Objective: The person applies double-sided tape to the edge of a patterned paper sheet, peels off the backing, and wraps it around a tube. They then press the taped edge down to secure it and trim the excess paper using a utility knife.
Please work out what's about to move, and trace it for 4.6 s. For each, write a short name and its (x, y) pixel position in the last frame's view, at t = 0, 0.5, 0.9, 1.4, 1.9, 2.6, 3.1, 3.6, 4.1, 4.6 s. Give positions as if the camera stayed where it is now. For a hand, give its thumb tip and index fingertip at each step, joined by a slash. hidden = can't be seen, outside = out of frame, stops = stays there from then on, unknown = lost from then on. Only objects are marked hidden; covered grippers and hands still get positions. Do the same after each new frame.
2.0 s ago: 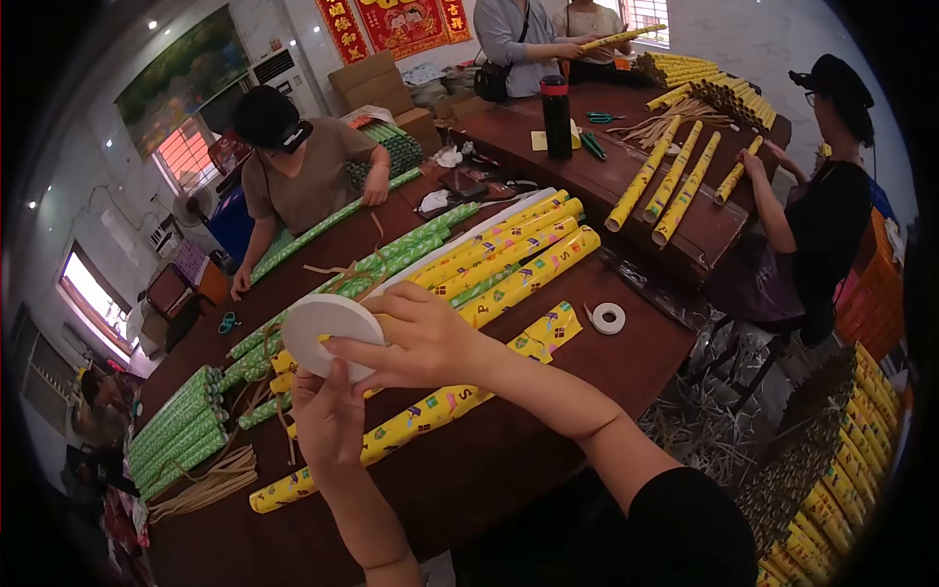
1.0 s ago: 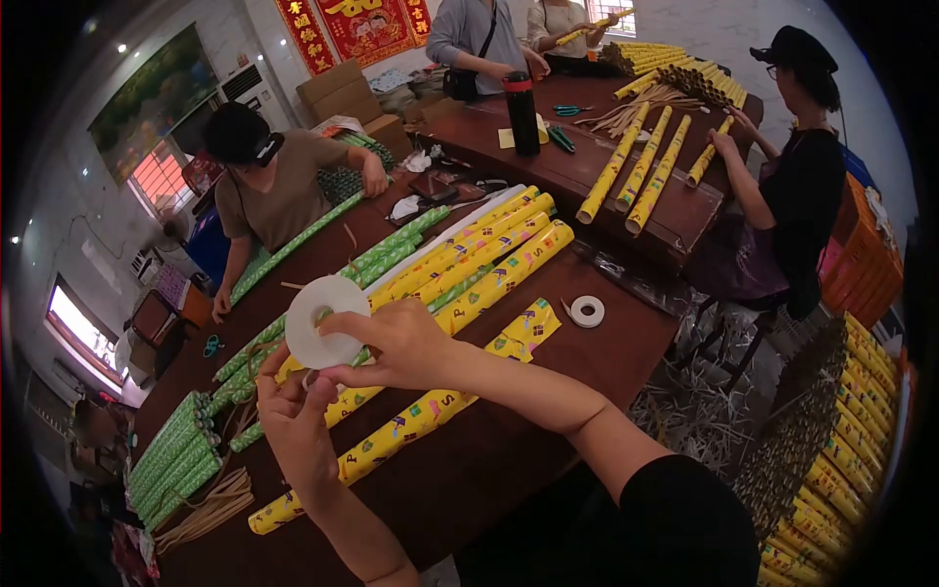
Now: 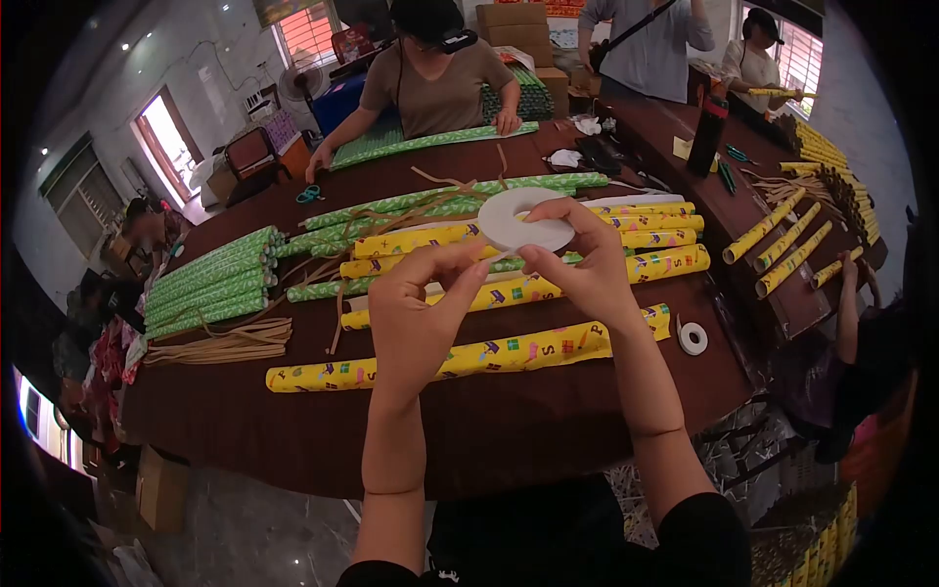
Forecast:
large white tape roll: (525, 219) (504, 231) (508, 248) (512, 248) (511, 255) (523, 277) (515, 291) (500, 289) (608, 251) (719, 195)
left hand: (480, 266)/(481, 249) (495, 305)/(494, 300) (459, 277)/(460, 273) (466, 277)/(463, 274) (475, 273)/(443, 258) (504, 291)/(480, 257) (482, 277)/(501, 278) (480, 283)/(493, 264) (488, 339)/(490, 313) (471, 388)/(477, 355)
right hand: (519, 254)/(526, 220) (549, 230)/(514, 228) (544, 247)/(514, 240) (512, 271)/(517, 246) (519, 275)/(515, 254) (568, 266)/(535, 262) (546, 250)/(533, 268) (497, 291)/(501, 290) (628, 253)/(612, 255) (711, 197)/(721, 196)

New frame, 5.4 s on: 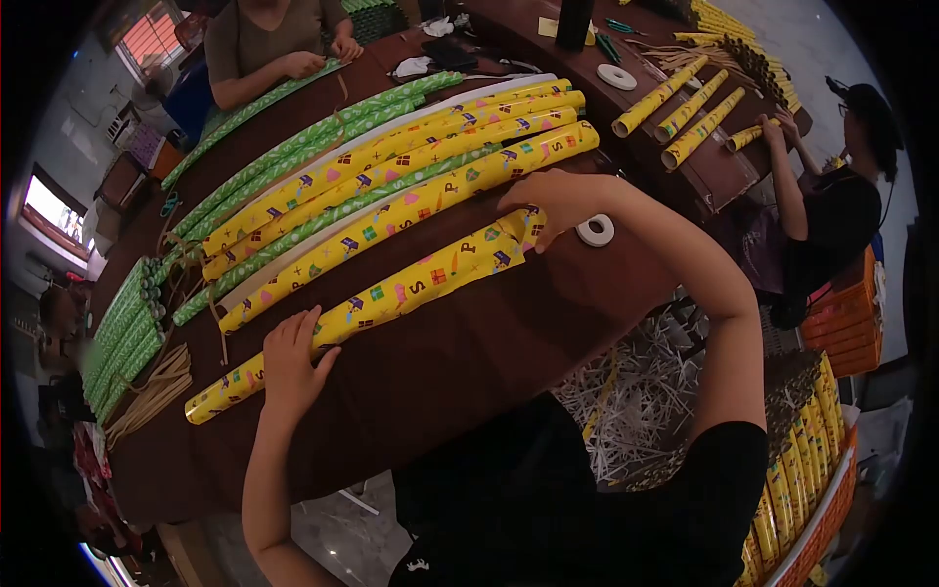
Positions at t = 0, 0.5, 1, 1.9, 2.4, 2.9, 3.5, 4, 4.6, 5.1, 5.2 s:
yellow patterned paper sheet: (374, 307) (374, 291) (368, 290) (389, 356) (406, 369) (417, 347) (399, 344) (299, 309) (438, 350) (444, 356) (432, 358)
left hand: (331, 352)/(316, 309) (303, 312)/(292, 300) (322, 353)/(305, 324) (342, 422)/(324, 400) (330, 423)/(319, 403) (338, 408)/(326, 384) (300, 369)/(302, 351) (259, 235)/(275, 209) (423, 359)/(456, 355) (441, 356)/(472, 353) (432, 357)/(465, 351)
right hand: (537, 242)/(506, 210) (495, 265)/(490, 248) (446, 276)/(436, 250) (474, 338)/(456, 313) (457, 356)/(459, 346) (465, 359)/(461, 349) (455, 386)/(441, 354) (365, 439)/(307, 377) (502, 360)/(480, 333) (513, 357)/(502, 337) (513, 356)/(503, 340)

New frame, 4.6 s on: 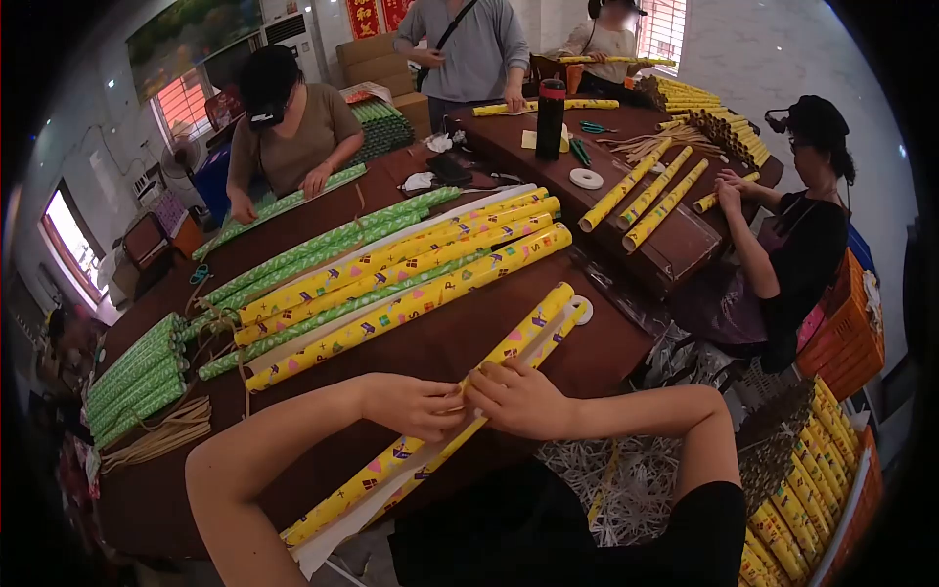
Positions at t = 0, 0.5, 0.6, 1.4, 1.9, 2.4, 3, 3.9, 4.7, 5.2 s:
small white tape roll: (581, 310) (581, 310) (581, 310) (581, 310) (581, 310) (581, 310) (581, 310) (581, 310) (571, 307) (545, 343)
yellow patterned paper sheet: (440, 426) (443, 431) (429, 433) (389, 455) (375, 446) (394, 443) (431, 436) (423, 422) (432, 420) (429, 426)
left hand: (426, 416)/(453, 413) (441, 417)/(467, 414) (433, 416)/(461, 410) (338, 511)/(329, 498) (327, 505)/(323, 496) (338, 520)/(335, 518) (345, 526)/(340, 509) (362, 473)/(358, 444) (361, 470)/(357, 434) (361, 468)/(357, 431)
right hand: (491, 414)/(471, 390) (501, 415)/(492, 399) (502, 416)/(493, 403) (507, 414)/(488, 406) (487, 412)/(471, 401) (462, 384)/(449, 375) (460, 398)/(451, 391) (447, 392)/(440, 382) (576, 317)/(577, 307) (560, 342)/(554, 335)

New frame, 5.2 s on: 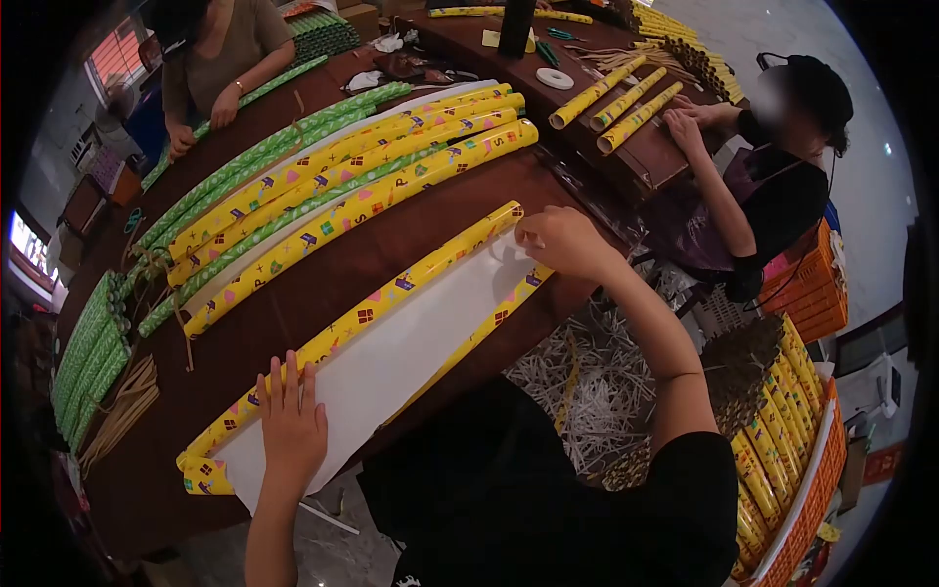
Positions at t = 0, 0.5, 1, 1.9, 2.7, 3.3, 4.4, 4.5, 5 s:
small white tape roll: (514, 247) (519, 247) (520, 244) (511, 226) stops
yellow patterned paper sheet: (387, 349) hidden hidden (379, 349) (289, 396) (276, 391) (371, 347) (374, 340) (370, 333)
right hand: (533, 245)/(526, 237) (534, 263)/(527, 245) (525, 265)/(518, 240) (453, 371)/(429, 318) (407, 349)/(388, 350) (361, 307)/(353, 302) (430, 391)/(426, 384) (431, 391)/(427, 384) (472, 254)/(475, 236)

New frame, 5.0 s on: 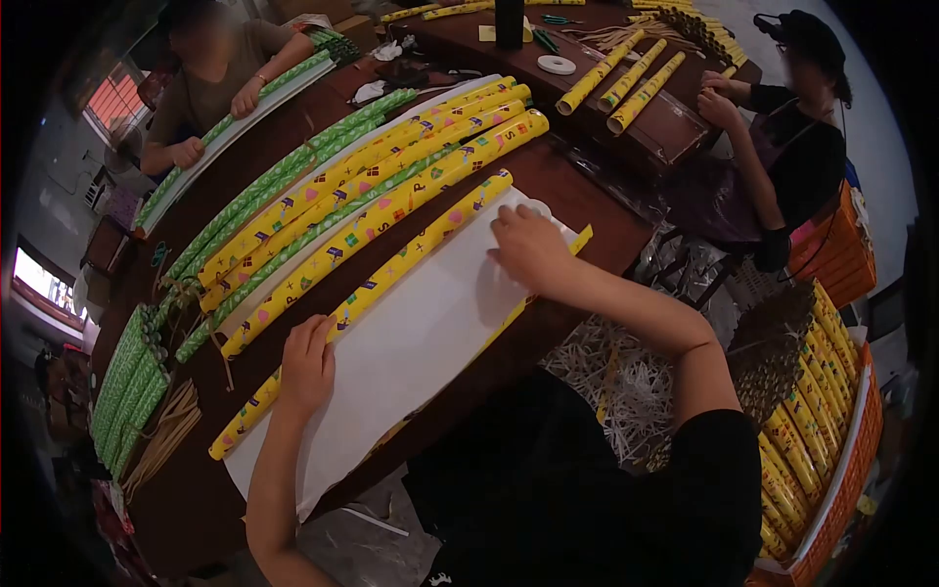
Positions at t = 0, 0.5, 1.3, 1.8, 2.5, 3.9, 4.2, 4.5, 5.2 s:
small white tape roll: (533, 213) (508, 205) (525, 197) (525, 197) hidden hidden hidden hidden hidden
yellow patterned paper sheet: (403, 338) (405, 331) (391, 337) (342, 366) (339, 365) (395, 320) (407, 315) (397, 311) (396, 312)
left hand: (326, 348)/(330, 321) (324, 342)/(331, 312) (342, 318)/(345, 284) (197, 456)/(242, 456) (251, 455)/(217, 432) (336, 442)/(323, 411) (336, 441)/(323, 411) (341, 439)/(324, 406) (377, 370)/(350, 365)
right hand: (495, 250)/(496, 232) (515, 221)/(508, 216) (501, 373)/(473, 340) (469, 310)/(454, 294) (430, 305)/(432, 279) (482, 232)/(496, 178) (545, 189)/(559, 187) (545, 186)/(538, 164) (542, 198)/(555, 172)

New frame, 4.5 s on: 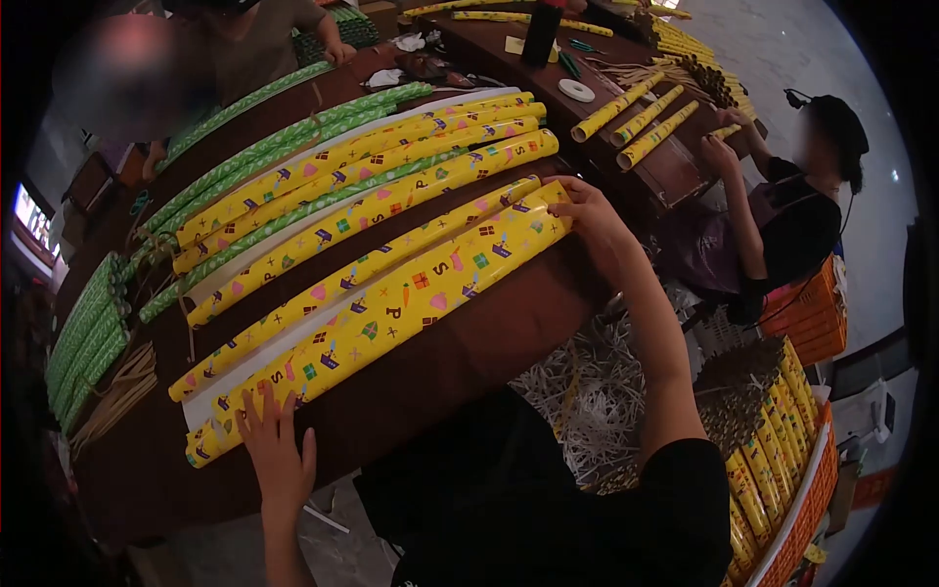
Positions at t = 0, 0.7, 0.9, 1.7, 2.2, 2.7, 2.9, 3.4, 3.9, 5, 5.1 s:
left hand: (303, 432)/(290, 395) (351, 365)/(322, 356) (364, 357)/(323, 345) unknown
right hand: (549, 208)/(545, 184) (541, 218)/(559, 196) (542, 220)/(565, 201) (542, 222)/(569, 204) (534, 220)/(562, 185) (416, 416)/(383, 345) (445, 393)/(416, 323) (543, 315)/(522, 267) (555, 250)/(559, 235) (438, 324)/(468, 320) (455, 315)/(485, 311)

